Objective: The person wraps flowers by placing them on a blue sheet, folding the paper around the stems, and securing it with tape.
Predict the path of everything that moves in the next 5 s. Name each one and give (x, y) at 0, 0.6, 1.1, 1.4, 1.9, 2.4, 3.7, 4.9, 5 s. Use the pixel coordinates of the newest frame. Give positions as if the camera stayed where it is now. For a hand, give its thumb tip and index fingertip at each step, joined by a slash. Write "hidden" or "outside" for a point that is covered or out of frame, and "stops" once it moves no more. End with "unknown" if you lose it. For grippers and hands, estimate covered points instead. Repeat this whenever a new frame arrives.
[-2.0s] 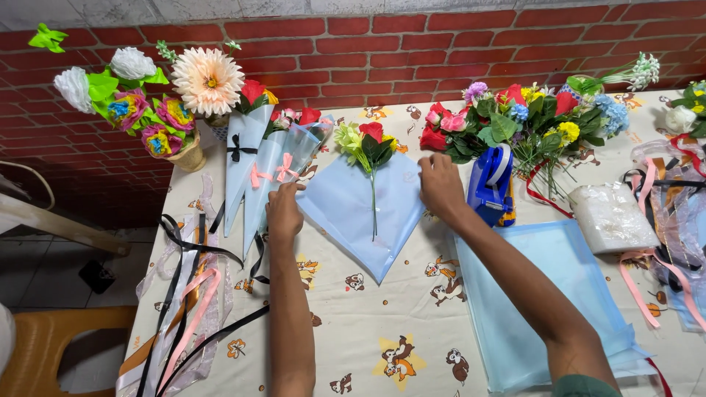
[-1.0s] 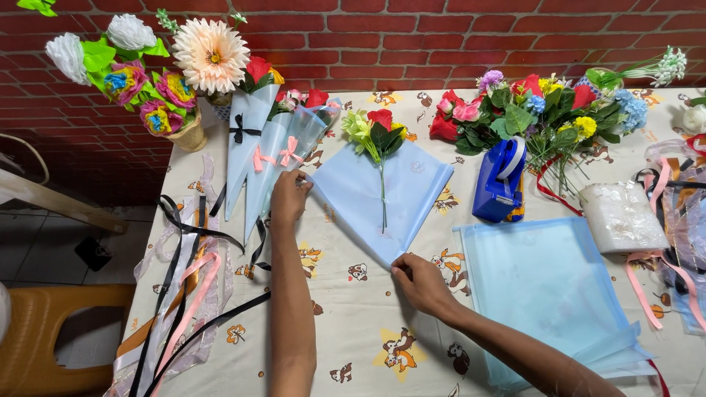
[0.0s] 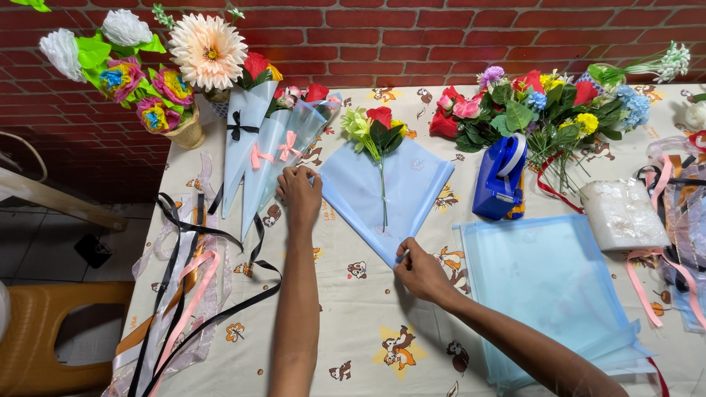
left hand: (318, 181)/(315, 182) (316, 179)/(312, 173) (316, 176)/(310, 168) (316, 176)/(306, 165) (312, 176)/(307, 166) (311, 176)/(308, 167) (291, 166)/(293, 157) (376, 298)/(377, 275) (377, 297)/(379, 276)
right hand: (399, 269)/(400, 259) (396, 268)/(386, 256) (396, 267)/(381, 260) (394, 268)/(379, 259) (387, 269)/(375, 260) (386, 268)/(375, 265) (380, 271)/(382, 274) (392, 266)/(370, 249) (393, 266)/(368, 247)

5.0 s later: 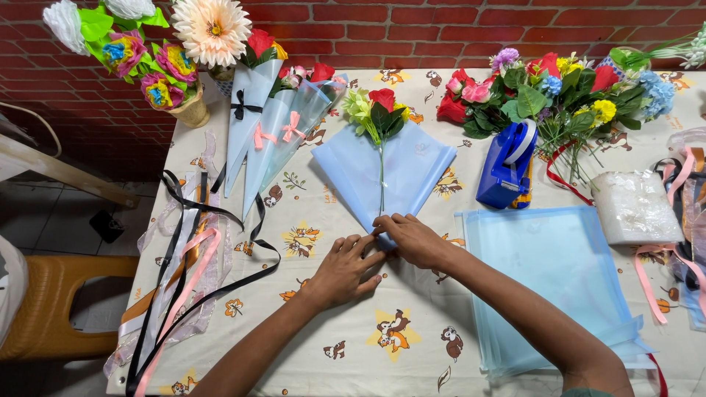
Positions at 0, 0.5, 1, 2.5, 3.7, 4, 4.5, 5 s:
right hand: (399, 248)/(375, 228) (397, 251)/(374, 228) (391, 257)/(393, 245) (415, 270)/(396, 261) (418, 271)/(395, 259) (417, 269)/(395, 257) (526, 180)/(523, 177) (520, 181)/(518, 182)

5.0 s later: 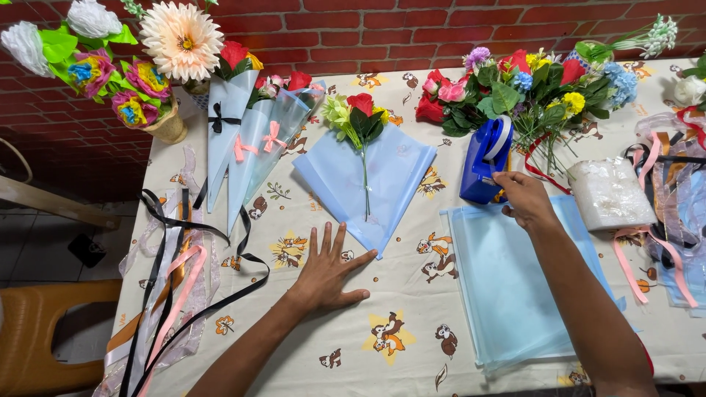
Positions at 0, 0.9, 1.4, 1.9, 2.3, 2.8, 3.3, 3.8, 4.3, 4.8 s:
piece of clear tape: hidden hidden (495, 186) (497, 188) (483, 198) (362, 220) (360, 223) hidden hidden hidden
right hand: (495, 174)/(494, 176) (500, 181)/(497, 188) (496, 186)/(494, 190) (497, 189)/(498, 195) (485, 197)/(489, 198) (379, 231)/(366, 223) (366, 230)/(359, 217) (360, 229)/(351, 217) (363, 229)/(371, 199) (376, 227)/(387, 208)

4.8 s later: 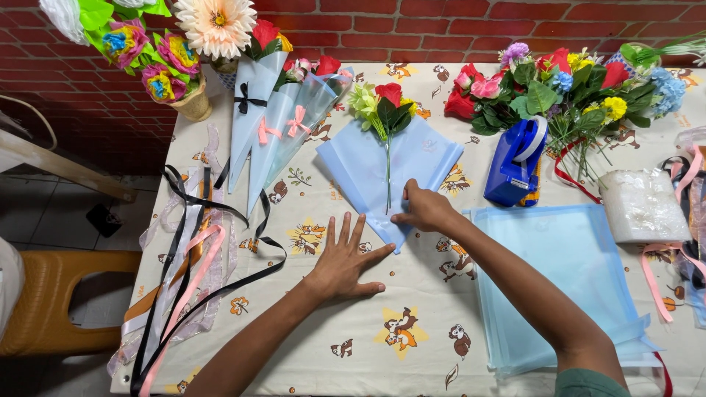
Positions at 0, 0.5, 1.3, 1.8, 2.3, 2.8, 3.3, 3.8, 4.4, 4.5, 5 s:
left hand: (389, 289)/(394, 245) (388, 289)/(395, 245) (390, 288)/(392, 236) (358, 200)/(341, 179) (342, 178)/(329, 157) (340, 178)/(328, 157) (337, 178)/(329, 154) (335, 174)/(330, 161) (331, 169)/(312, 153) (330, 170)/(308, 154) (326, 171)/(322, 161)
right hand: (395, 219)/(408, 201) (376, 220)/(393, 207) (408, 266)/(401, 261) (409, 267)/(404, 262) (410, 268)/(405, 262) stops

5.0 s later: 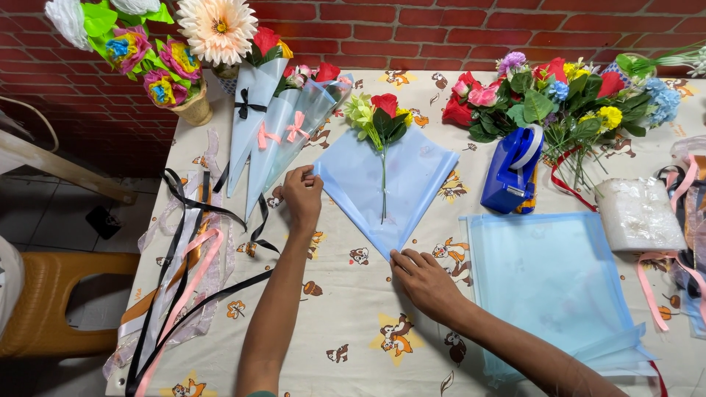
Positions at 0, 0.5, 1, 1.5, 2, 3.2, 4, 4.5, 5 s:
left hand: (317, 180)/(313, 169) (317, 179)/(318, 174) (323, 183)/(318, 176) (327, 189)/(319, 176) (328, 189)/(318, 177) (322, 188)/(319, 180) stops
right hand: (404, 279)/(394, 269) (403, 279)/(393, 269) (405, 279)/(392, 269) (404, 276)/(394, 268) (404, 277)/(392, 263) (526, 185)/(525, 188) (519, 199)/(514, 201) (515, 203)/(514, 207) (520, 211)/(522, 212)

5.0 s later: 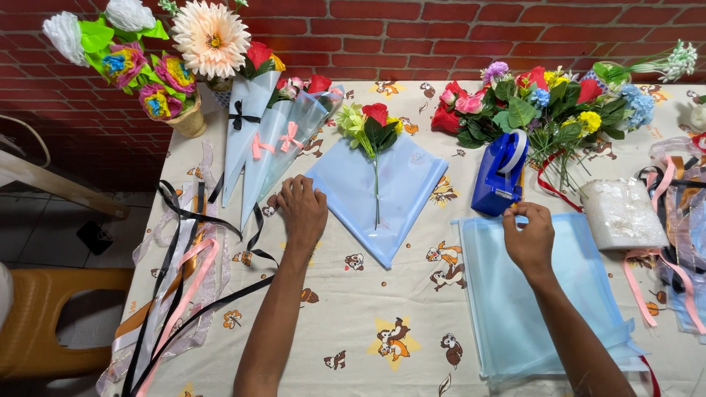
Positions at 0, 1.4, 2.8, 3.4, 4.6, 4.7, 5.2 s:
left hand: (317, 194)/(313, 187) (318, 199)/(313, 189) (323, 200)/(315, 186) (320, 199)/(313, 186) (327, 194)/(318, 200) (323, 194)/(316, 193) (367, 252)/(365, 243)
right hand: (508, 214)/(510, 214) (331, 179)/(314, 153) (314, 179)/(327, 157) (318, 177)/(331, 161) (414, 213)/(422, 207) (400, 234)/(400, 229) (389, 253)/(383, 247)

